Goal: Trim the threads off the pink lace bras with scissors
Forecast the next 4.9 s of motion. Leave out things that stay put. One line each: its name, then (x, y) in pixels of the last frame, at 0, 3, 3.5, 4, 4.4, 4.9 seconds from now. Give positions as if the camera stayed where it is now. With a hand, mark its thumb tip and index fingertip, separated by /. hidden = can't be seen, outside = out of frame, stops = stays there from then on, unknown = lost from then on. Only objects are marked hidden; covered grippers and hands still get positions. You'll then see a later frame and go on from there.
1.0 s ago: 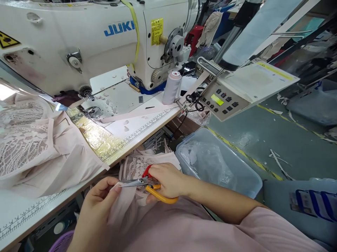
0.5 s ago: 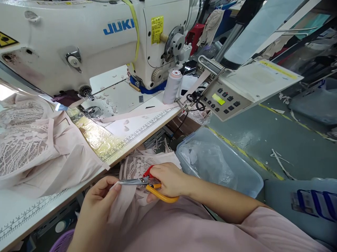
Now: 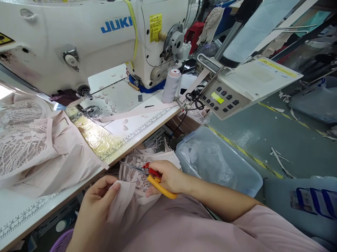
orange and red scissors: (151, 177) (95, 179) (145, 184) (151, 210) (158, 205) (137, 165)
pink lace bra: (38, 153) outside outside outside outside (99, 231)
left hand: (122, 181)/(117, 185) outside unknown
right hand: (140, 201)/(156, 179) (74, 224)/(100, 184) (125, 224)/(142, 193) (144, 220)/(150, 210) (145, 226)/(150, 216) (136, 185)/(149, 167)

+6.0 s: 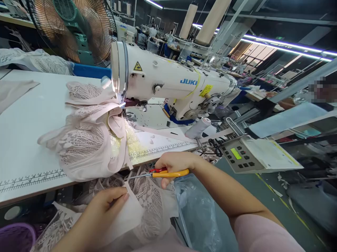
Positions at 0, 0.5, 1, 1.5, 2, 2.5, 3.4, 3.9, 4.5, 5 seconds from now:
orange and red scissors: (159, 173) (154, 188) (161, 198) (164, 199) (167, 195) (154, 196) (154, 192) (149, 194) (174, 183) (166, 172)
pink lace bra: (134, 213) (142, 215) (143, 216) (141, 214) (145, 214) (150, 214) (136, 217) (135, 218) (166, 211) (165, 208)
left hand: (129, 194)/(130, 207) (130, 201)/(136, 186) (131, 192)/(118, 164) (129, 198)/(130, 198) (132, 194)/(130, 184) (134, 205)/(142, 198) (134, 197)/(131, 199) unknown
right hand: (159, 193)/(167, 174) (143, 211)/(147, 198) (151, 208)/(157, 199) (152, 199)/(159, 196) (155, 204)/(158, 198) (150, 202)/(163, 199) (142, 217)/(146, 194) (139, 212)/(147, 196) (167, 201)/(169, 190) (160, 185)/(164, 180)

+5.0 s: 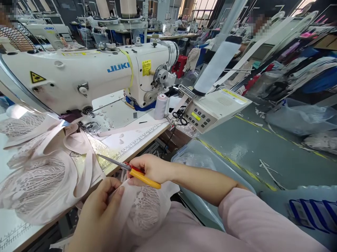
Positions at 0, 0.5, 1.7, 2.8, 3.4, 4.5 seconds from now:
orange and red scissors: (132, 172) (135, 175) (151, 187) (137, 192) (129, 192) (142, 194)
pink lace bra: (137, 208) (139, 209) (129, 216) (118, 224) (118, 228) (130, 218)
left hand: (122, 186)/(121, 193) (128, 188)/(129, 191) (122, 187)/(122, 198) (111, 192)/(110, 195) (112, 201)/(112, 198) (122, 201)/(121, 205)
right hand: (127, 188)/(132, 181) (130, 196)/(134, 187) (151, 204)/(160, 189) (125, 219)/(143, 192) (117, 216)/(133, 196) (145, 206)/(150, 195)

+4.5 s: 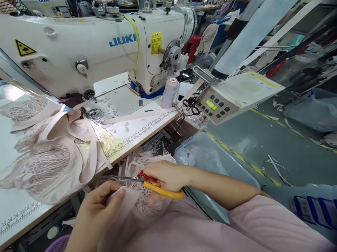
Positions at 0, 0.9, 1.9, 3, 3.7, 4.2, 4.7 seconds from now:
orange and red scissors: (146, 183) (151, 191) (154, 189) (147, 188) (147, 181) (135, 183) (135, 183)
pink lace bra: (134, 206) (131, 206) (132, 205) (125, 208) (127, 210) (125, 213) (122, 213)
left hand: (126, 190)/(125, 193) (121, 184)/(120, 193) (125, 186)/(119, 196) (117, 185)/(112, 191) (117, 182)/(111, 190) (116, 187)/(113, 191) (112, 190)/(112, 191)
right hand: (149, 195)/(154, 184) (158, 203)/(161, 190) (152, 202)/(162, 191) (146, 205)/(155, 187) (132, 208)/(153, 186) (120, 202)/(136, 188) (119, 199)/(130, 187)

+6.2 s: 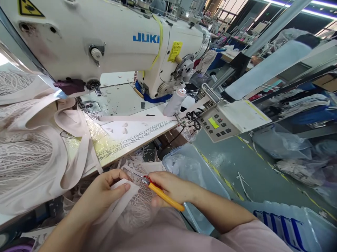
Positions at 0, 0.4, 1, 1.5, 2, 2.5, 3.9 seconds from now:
orange and red scissors: (151, 185) (152, 191) (151, 192) (150, 192) (150, 192) (152, 185) (251, 155)
pink lace bra: (129, 209) (129, 209) (128, 211) (127, 212) (127, 212) (128, 211) (122, 217)
left hand: (132, 182)/(129, 186) (131, 182)/(127, 186) (129, 182)/(124, 184) (127, 181)/(122, 184) stops
right hand: (144, 210)/(157, 189) (147, 213)/(156, 195) (146, 213)/(158, 198) (146, 215)/(157, 198) (145, 213)/(154, 197) (136, 202)/(154, 188) (216, 152)/(222, 158)

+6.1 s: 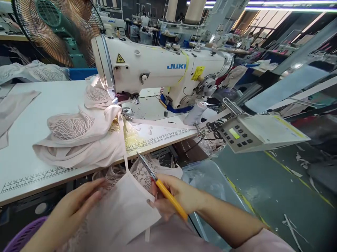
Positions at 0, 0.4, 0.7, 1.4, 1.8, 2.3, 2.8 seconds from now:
orange and red scissors: (159, 184) (164, 176) (161, 183) (149, 164) (146, 162) (148, 176) (156, 185)
pink lace bra: (126, 206) (135, 199) (136, 201) (130, 196) (132, 196) (135, 196) (135, 200)
right hand: (153, 208)/(155, 194) (158, 191)/(167, 183) (157, 195)/(157, 189) (150, 184)/(158, 166) (146, 180)/(156, 162) (139, 194)/(150, 181) (152, 190)/(151, 184)

